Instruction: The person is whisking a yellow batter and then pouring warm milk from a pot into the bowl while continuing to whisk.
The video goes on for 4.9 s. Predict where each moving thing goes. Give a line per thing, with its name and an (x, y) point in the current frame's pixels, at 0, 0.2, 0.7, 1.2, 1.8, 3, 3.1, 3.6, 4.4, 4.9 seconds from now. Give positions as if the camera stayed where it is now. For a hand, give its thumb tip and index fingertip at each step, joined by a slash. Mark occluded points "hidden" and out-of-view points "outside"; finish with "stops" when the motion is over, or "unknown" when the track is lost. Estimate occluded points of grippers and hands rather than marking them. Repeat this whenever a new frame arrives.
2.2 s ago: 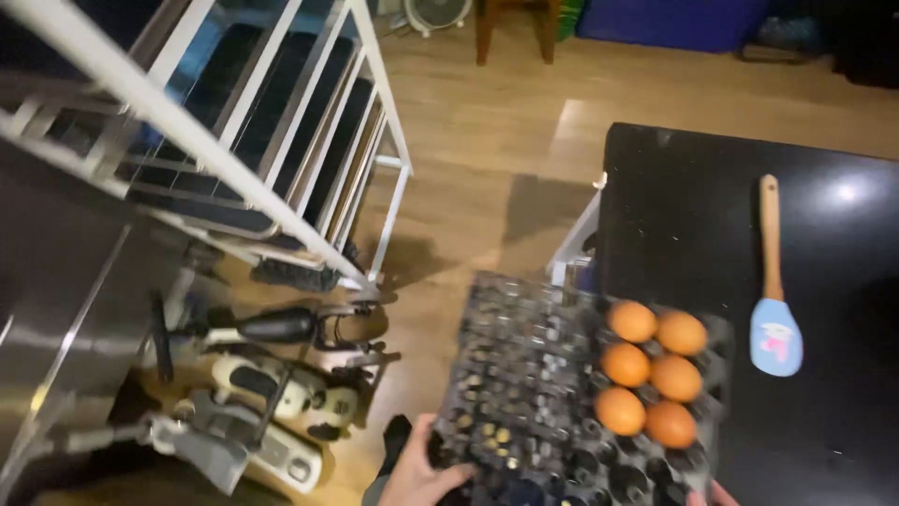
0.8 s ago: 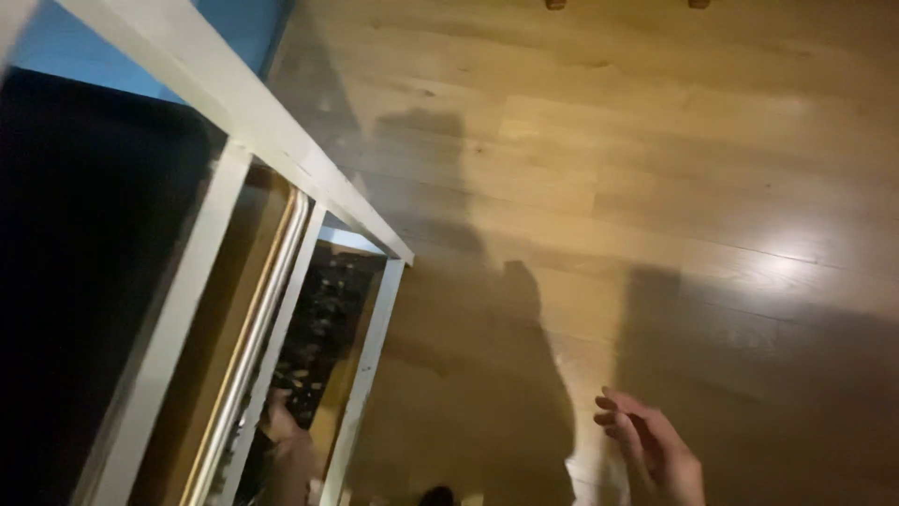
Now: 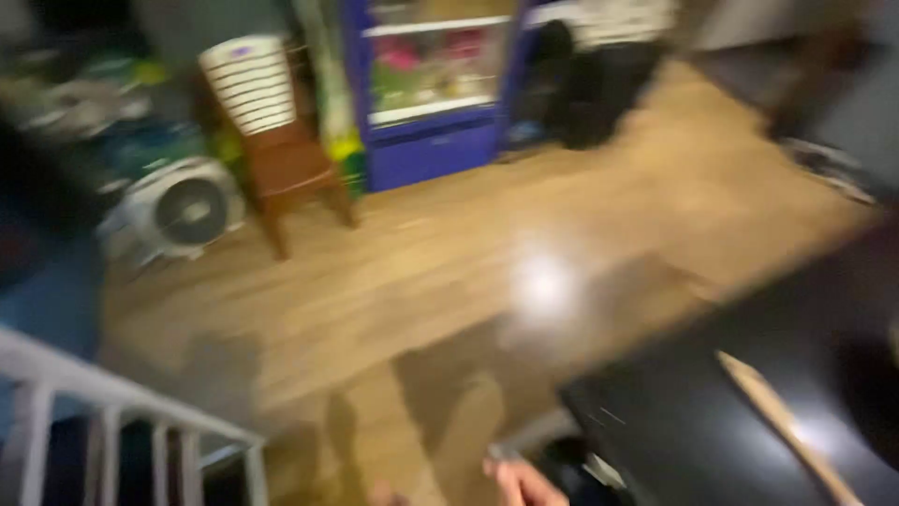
left hand: (382, 494)/(367, 483) (487, 401)/(471, 381) outside (772, 447)/(766, 456) outside outside outside outside outside outside
right hand: (507, 467)/(501, 462) (687, 480)/(670, 464) outside outside outside outside outside outside outside outside

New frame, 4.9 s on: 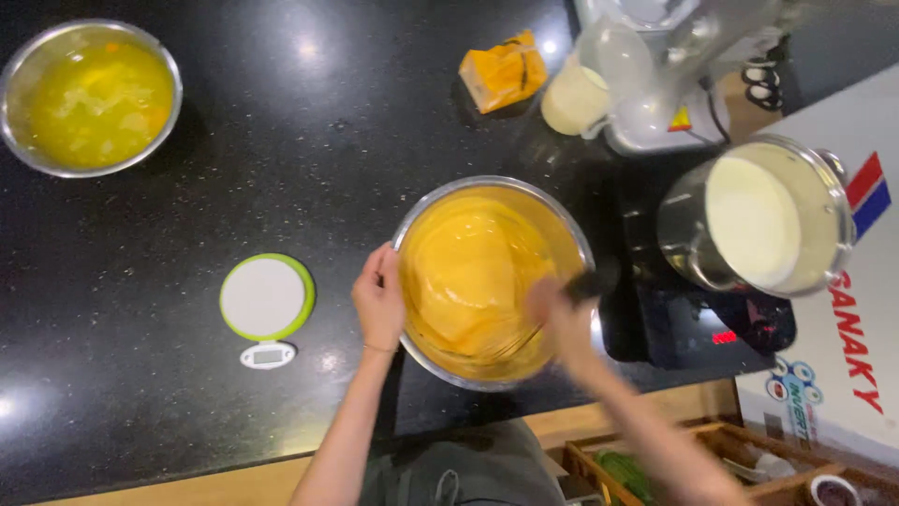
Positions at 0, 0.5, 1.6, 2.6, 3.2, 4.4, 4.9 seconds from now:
wire whisk with black handle: (545, 312) (573, 250) (566, 283) (525, 246) (498, 212) (644, 345) (711, 377)
large steel bowl of yellow batter: (492, 282) (486, 285) (489, 286) (485, 289) (495, 289) (431, 271) (423, 270)
left hand: (390, 256)/(392, 245) (391, 261)/(394, 250) (389, 258)/(393, 248) (397, 262)/(401, 250) (388, 255)/(396, 244) (378, 258)/(375, 282) (380, 300)/(375, 306)
right hand: (538, 286)/(551, 309) (553, 203)/(551, 224) (598, 260)/(568, 271) (504, 179)/(509, 198) (530, 176)/(535, 187) (567, 290)/(571, 314) (610, 379)/(640, 337)

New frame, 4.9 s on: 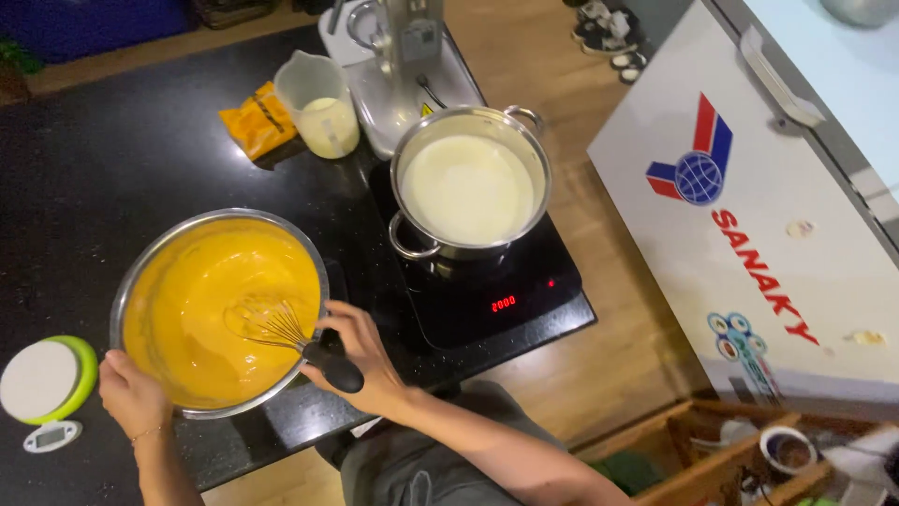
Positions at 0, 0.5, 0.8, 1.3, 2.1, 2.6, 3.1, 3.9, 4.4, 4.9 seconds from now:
wire whisk with black handle: (302, 344) (302, 345) (288, 322) (251, 278) (248, 259) (216, 224) (318, 243) (312, 343) (285, 312) (285, 312)
large steel bowl of yellow batter: (221, 312) (219, 312) (220, 303) (112, 313) (67, 301) (81, 309) (77, 305) (124, 320) (184, 312) (189, 307)
left hand: (113, 352)/(129, 360) (111, 352)/(131, 359) (129, 341)/(144, 345) (76, 316)/(107, 306) (72, 285)/(98, 272) (82, 289)/(109, 275) (85, 293)/(113, 277) (87, 316)/(85, 312) (89, 320)/(99, 328) (89, 317)/(101, 327)
right hand: (307, 374)/(321, 322) (332, 373)/(329, 327) (285, 353)/(280, 326) (195, 257)/(198, 286) (173, 243)/(184, 276) (133, 187)/(136, 214) (288, 224)/(286, 247) (371, 367)/(379, 343) (459, 280)/(453, 302) (535, 111)/(529, 117)

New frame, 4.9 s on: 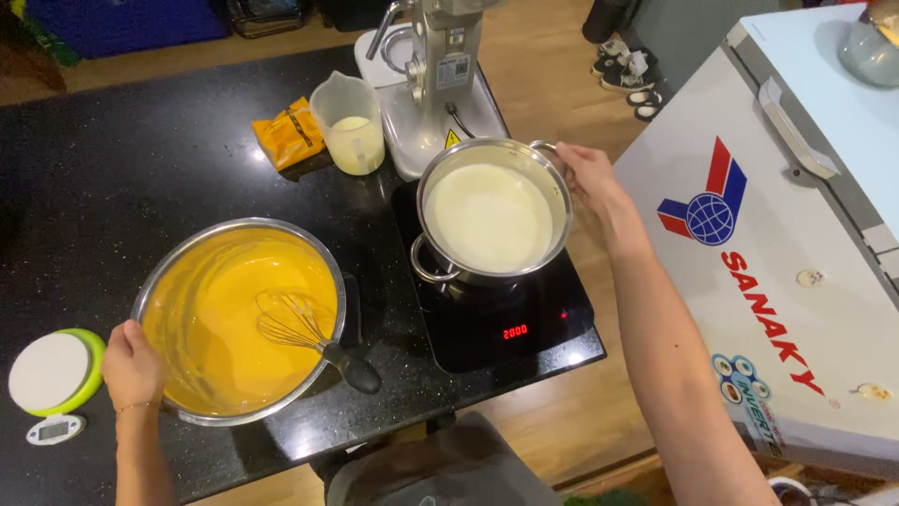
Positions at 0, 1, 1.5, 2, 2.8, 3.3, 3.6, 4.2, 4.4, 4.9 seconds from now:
large steel bowl of yellow batter: (239, 320) (214, 311) (260, 305) stops
green and white kitchen scale: (56, 377) (56, 377) (38, 348) outside hidden hidden hidden hidden hidden hidden
two-handled steel pot of milk: (493, 212) (446, 222) (446, 222) (446, 222) (446, 222) (446, 222) (446, 222) (446, 222) (446, 222) (516, 219)
left hand: (131, 321)/(139, 331) (115, 325)/(121, 324) (109, 337)/(4, 315) outside outside (148, 234)/(142, 228) (132, 170)/(126, 153) (532, 408)/(521, 409) (552, 425)/(539, 434) (469, 425)/(475, 423)
right hand: (564, 147)/(557, 151) (600, 218)/(614, 207) (201, 351)/(189, 367) (3, 371)/(1, 383) outside (329, 300)/(320, 290) (657, 274)/(628, 268) (642, 241)/(631, 236) (637, 237)/(625, 230) (607, 202)/(610, 193)

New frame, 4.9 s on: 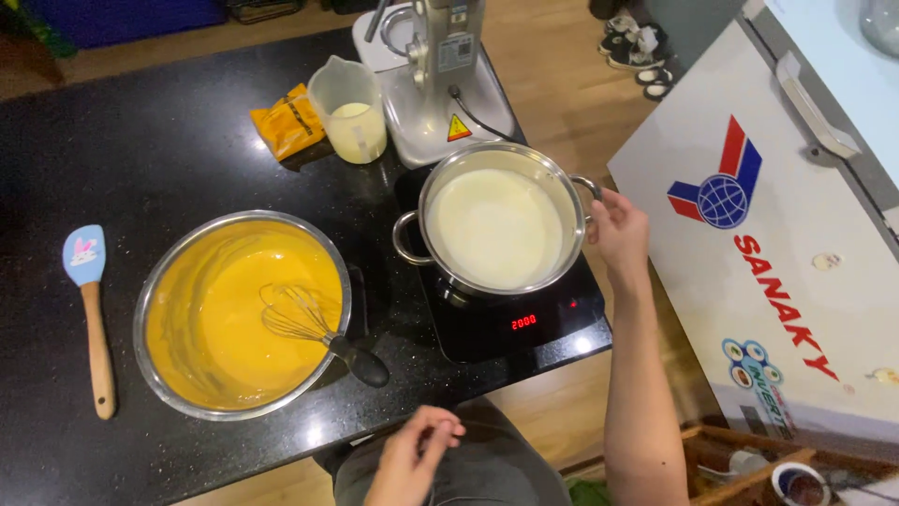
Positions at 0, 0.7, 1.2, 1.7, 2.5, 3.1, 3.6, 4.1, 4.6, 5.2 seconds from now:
wire whisk with black handle: (330, 339) (330, 339) (245, 283) (182, 270) (278, 207) (154, 373) (313, 326) (335, 322) stops
large steel bowl of yellow batter: (243, 315) (243, 315) (243, 315) (275, 307) (271, 296) (285, 300) (277, 299) (239, 308) stops
left hand: (449, 429)/(456, 427) (173, 424)/(198, 410) (138, 421)/(160, 413) (133, 300)/(164, 281) (149, 287)/(163, 270) (156, 287)/(171, 271) (159, 290)/(167, 278) (122, 311)/(144, 329) (129, 311)/(148, 329) (126, 315)/(145, 340)
right hand: (594, 203)/(599, 192) (488, 323)/(485, 341) (221, 265)/(232, 265) (154, 236)/(153, 248) (292, 153)/(300, 168) (237, 341)/(228, 371) (359, 315)/(384, 289) (530, 290)/(520, 309) (514, 212)/(531, 156) (602, 184)/(590, 178)

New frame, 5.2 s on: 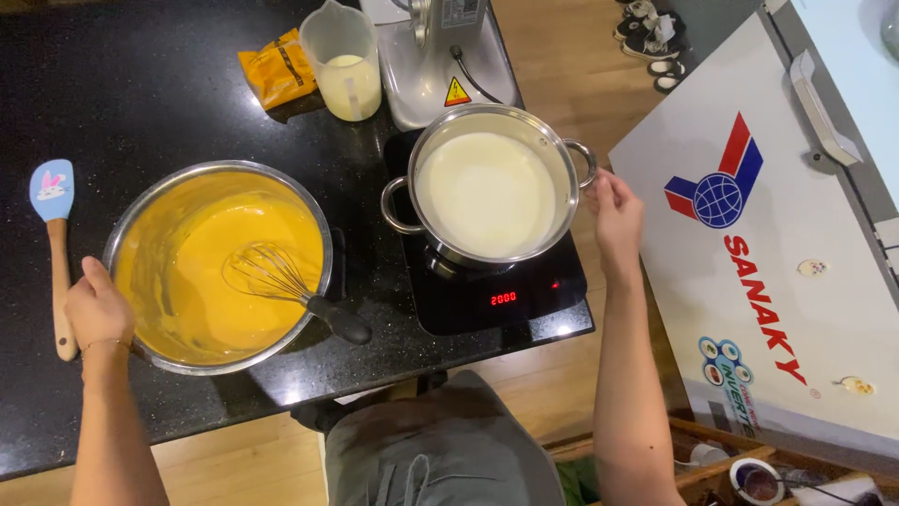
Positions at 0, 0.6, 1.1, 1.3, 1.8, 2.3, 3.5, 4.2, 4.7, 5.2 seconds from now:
left hand: (91, 261)/(112, 289) (88, 257)/(110, 288) (87, 256)/(109, 284) (89, 258)/(100, 275) (369, 184)/(359, 190) (407, 170)/(389, 196) stops
right hand: (604, 177)/(593, 170) (604, 197)/(593, 186) (611, 226)/(597, 217) (604, 221)/(592, 212) (622, 144)/(612, 161) (599, 132)/(593, 176) (596, 129)/(590, 170) stops

